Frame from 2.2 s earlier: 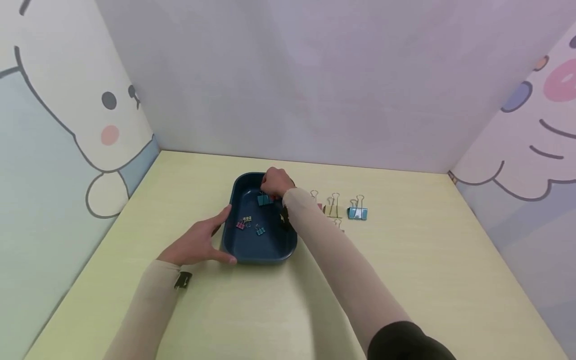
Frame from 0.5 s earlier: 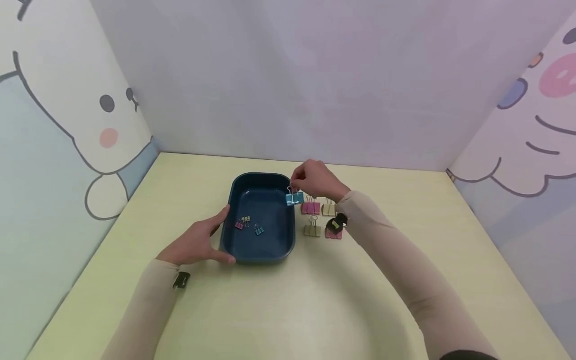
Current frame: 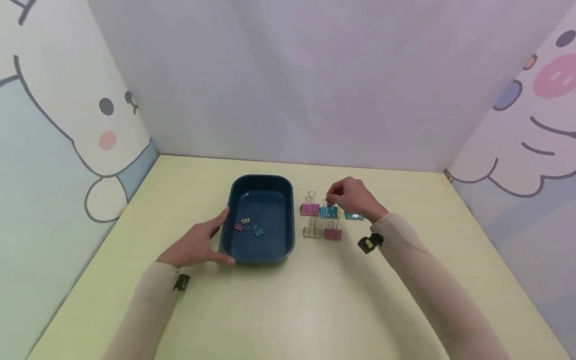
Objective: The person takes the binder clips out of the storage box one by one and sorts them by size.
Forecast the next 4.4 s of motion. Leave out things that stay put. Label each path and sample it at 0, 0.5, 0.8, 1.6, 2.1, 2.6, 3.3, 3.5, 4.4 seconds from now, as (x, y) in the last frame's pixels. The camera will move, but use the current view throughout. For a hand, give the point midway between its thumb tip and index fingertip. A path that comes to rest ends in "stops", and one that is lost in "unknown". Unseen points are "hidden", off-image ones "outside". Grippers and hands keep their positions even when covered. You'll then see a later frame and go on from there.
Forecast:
medium blue binder clip: (328, 212) (352, 224) (357, 231) stops
right hand: (328, 201) (355, 213) (358, 220) (360, 220) (352, 204) (305, 194) (241, 190) (238, 198) (241, 223)

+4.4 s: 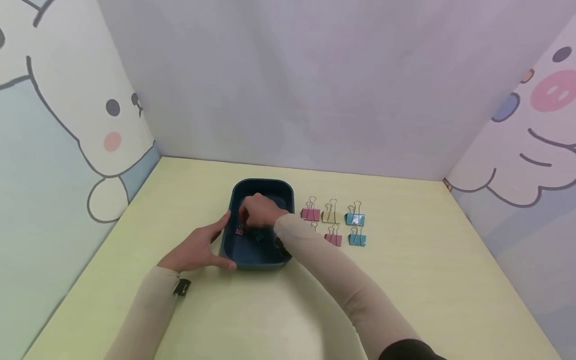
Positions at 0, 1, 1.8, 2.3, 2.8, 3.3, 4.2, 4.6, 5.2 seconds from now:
small yellow binder clip: hidden (240, 215) (290, 220) (308, 235) (310, 258) stops
right hand: (242, 226) (238, 213) (287, 218) (309, 235) (310, 256) (311, 255) (296, 231) (274, 216) (238, 205)

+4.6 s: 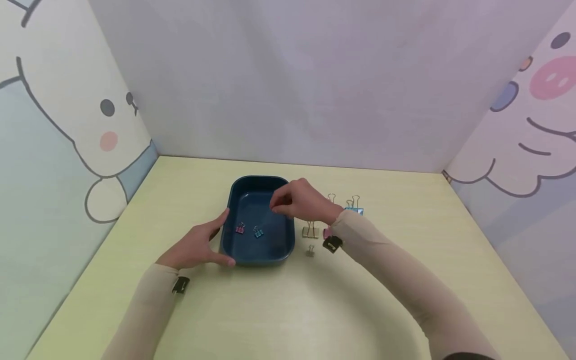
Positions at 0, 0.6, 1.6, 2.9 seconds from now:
small pink binder clip: (239, 229) (239, 229) (239, 230) (249, 202)
right hand: (271, 213) (235, 203) (236, 225) (243, 197)

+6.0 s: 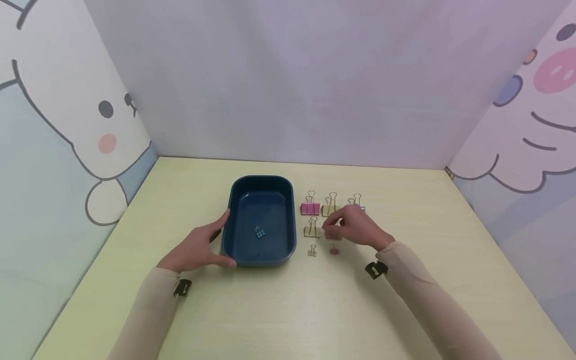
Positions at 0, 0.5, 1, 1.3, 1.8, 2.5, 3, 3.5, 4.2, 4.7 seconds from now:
small blue binder clip: (260, 233) (260, 233) (260, 233) (260, 233) (260, 233) (260, 233) (263, 234) (256, 234) (277, 224) (336, 236)
right hand: (324, 233) (301, 222) (268, 215) (248, 211) (240, 219) (252, 229) (256, 229) (251, 227) (275, 221) (339, 233)

